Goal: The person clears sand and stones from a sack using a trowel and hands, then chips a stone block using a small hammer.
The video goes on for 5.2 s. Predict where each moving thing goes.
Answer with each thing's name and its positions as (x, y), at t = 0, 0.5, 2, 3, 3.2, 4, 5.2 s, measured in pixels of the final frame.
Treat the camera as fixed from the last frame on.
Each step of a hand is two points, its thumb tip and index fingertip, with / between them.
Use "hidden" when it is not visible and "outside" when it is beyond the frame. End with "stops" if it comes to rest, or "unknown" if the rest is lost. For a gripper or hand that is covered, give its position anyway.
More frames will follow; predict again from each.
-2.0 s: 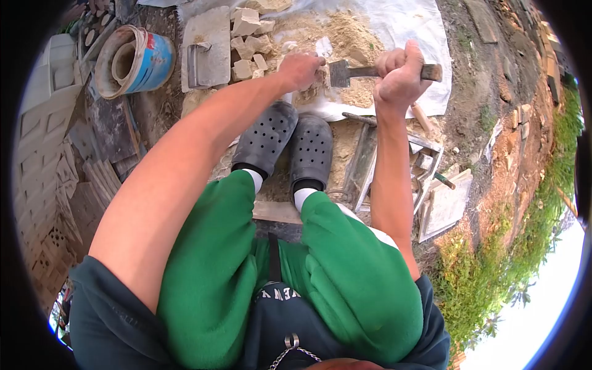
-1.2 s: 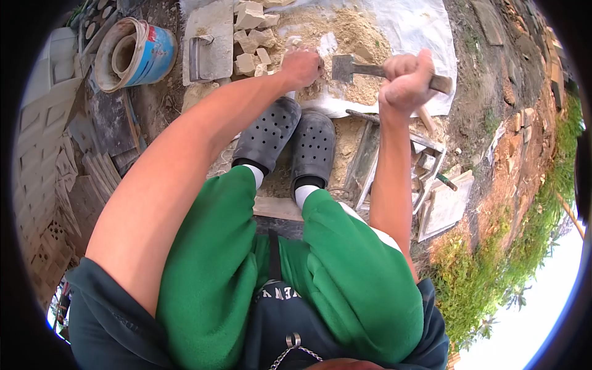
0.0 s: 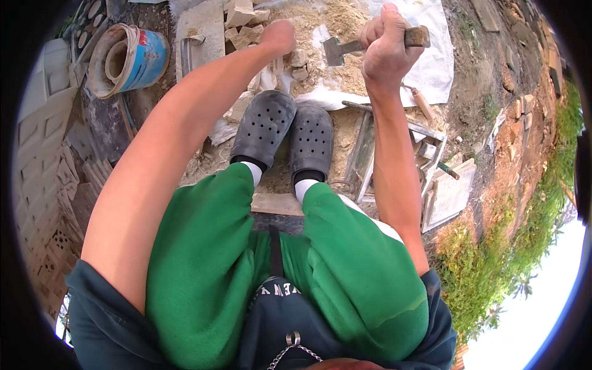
small hammer with wooden handle: (365, 44) (380, 46) (351, 50) (348, 45) (366, 45) (353, 46) (336, 45)
small beige stone block: hidden hidden (304, 67) (304, 67) (301, 66) (289, 42) (286, 36)
left hand: (290, 38)/(290, 38) (307, 45)/(309, 38) (309, 59)/(307, 56) (306, 58)/(305, 57) (310, 48)/(308, 46) (297, 53)/(294, 32) (302, 56)/(301, 51)
right hand: (390, 9)/(379, 38) (417, 10)/(417, 46) (374, 17)/(368, 46) (369, 8)/(360, 35) (396, 11)/(382, 38) (375, 7)/(363, 37) (357, 3)/(346, 31)

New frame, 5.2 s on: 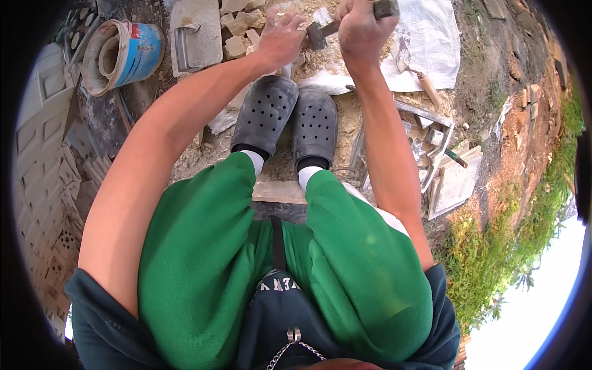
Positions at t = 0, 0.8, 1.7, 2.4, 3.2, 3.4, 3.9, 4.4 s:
small hammer with wooden handle: (339, 25) (337, 21) (378, 43) (350, 38) (353, 29) (348, 35) (358, 22) (369, 32)
small beige stone piece: hidden (300, 59) (304, 52) (302, 57) (302, 58) (302, 57) (302, 56) (316, 47)
left hand: (302, 40)/(302, 35) (301, 60)/(296, 51) (313, 40)/(306, 39) (306, 47)/(304, 44) (303, 46)/(302, 46) (301, 45)/(304, 45) (304, 45)/(302, 45) (317, 68)/(313, 58)
right hand: outside/(348, 10) outside/(338, 12) (410, 11)/(407, 44) outside/(360, 28) outside/(362, 20) outside/(360, 25) outside/(366, 12) (403, 3)/(387, 27)

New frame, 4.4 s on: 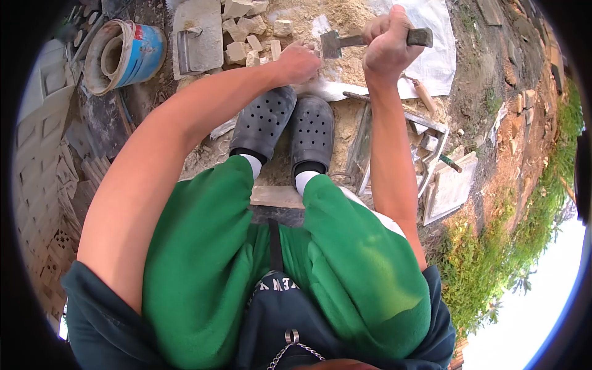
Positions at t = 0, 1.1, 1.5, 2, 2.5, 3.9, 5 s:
small hammer with wooden handle: (366, 41) (367, 43) (362, 48) (352, 38) (349, 37) (344, 57) (327, 79)
small beige stone piece: (314, 54) (301, 62) (302, 50) (300, 53) (301, 54) (299, 66) (291, 57)
left hand: (315, 75)/(312, 65) (304, 52)/(303, 46) (298, 48)/(299, 42) (296, 52)/(299, 50) (300, 51)/(296, 52) (296, 64)/(292, 62) (286, 55)/(284, 54)
right hand: (400, 13)/(384, 35) (398, 12)/(376, 40) (390, 18)/(372, 43) (371, 1)/(359, 30) outside/(356, 24) (359, 24)/(345, 53) (325, 57)/(335, 85)

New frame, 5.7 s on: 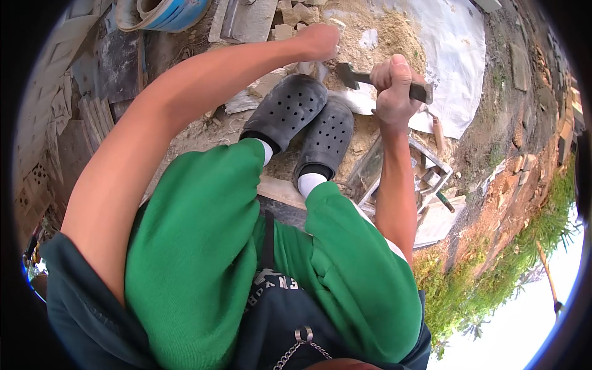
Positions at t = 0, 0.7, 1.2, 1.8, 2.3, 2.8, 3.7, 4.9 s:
small hammer with wooden handle: (375, 81) (365, 76) (364, 74) (371, 78) (384, 80) (393, 95) (424, 113) (424, 101)
small beige stone piece: (334, 50) (336, 46) (336, 45) (334, 44) (334, 46) (335, 46) (342, 63) (365, 72)
left hand: (333, 48)/(327, 46) (334, 49)/(333, 46) (333, 49)/(331, 45) (333, 46)/(334, 44) (340, 42)/(332, 41) (345, 40)/(333, 37) (341, 66)/(336, 52) (367, 68)/(369, 61)
right hand: (394, 59)/(390, 89) (379, 49)/(367, 77) (373, 46)/(364, 76) (388, 53)/(373, 83) (403, 53)/(388, 84) (407, 73)/(395, 103) (453, 101)/(435, 122) (455, 89)/(435, 106)

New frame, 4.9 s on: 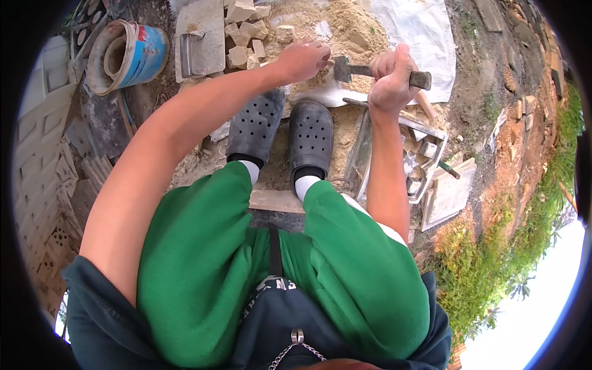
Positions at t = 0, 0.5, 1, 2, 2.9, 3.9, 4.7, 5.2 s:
small hammer with wooden handle: (375, 72) (374, 70) (353, 54) (339, 48) (341, 41) (338, 49) (338, 53) (343, 50)
small beige stone piece: (324, 65) (316, 55) (309, 58) (306, 56) stops
left hand: (324, 61)/(325, 52) (312, 61)/(310, 55) (311, 58)/(309, 54) (309, 60)/(307, 56) stops
right hand: (403, 47)/(388, 73) (401, 42)/(387, 70) (377, 20)/(370, 52) (363, 11)/(346, 34) (353, 4)/(345, 30) (356, 14)/(347, 47) (348, 17)/(343, 48) (362, 17)/(356, 47)

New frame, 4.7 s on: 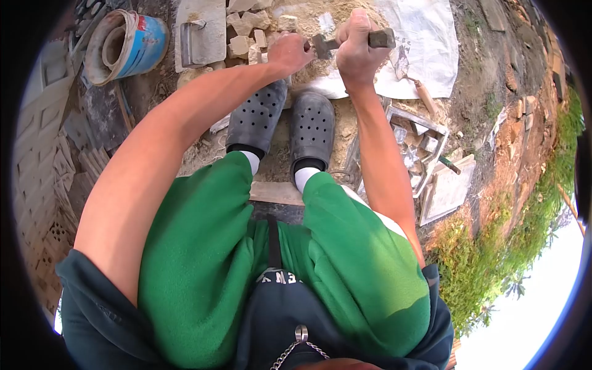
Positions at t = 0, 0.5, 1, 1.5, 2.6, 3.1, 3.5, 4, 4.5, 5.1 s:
small hammer with wooden handle: (344, 43) (350, 41) (355, 35) (355, 40) (362, 40) (340, 44) (342, 40) (347, 33) (359, 33) (342, 35)
right hand: (356, 8)/(350, 39) (370, 8)/(363, 38) outside/(362, 30) (379, 6)/(359, 34) (384, 11)/(366, 37) (362, 11)/(348, 30) (364, 7)/(349, 33) outside/(360, 25) outside/(367, 28) (364, 0)/(351, 27)

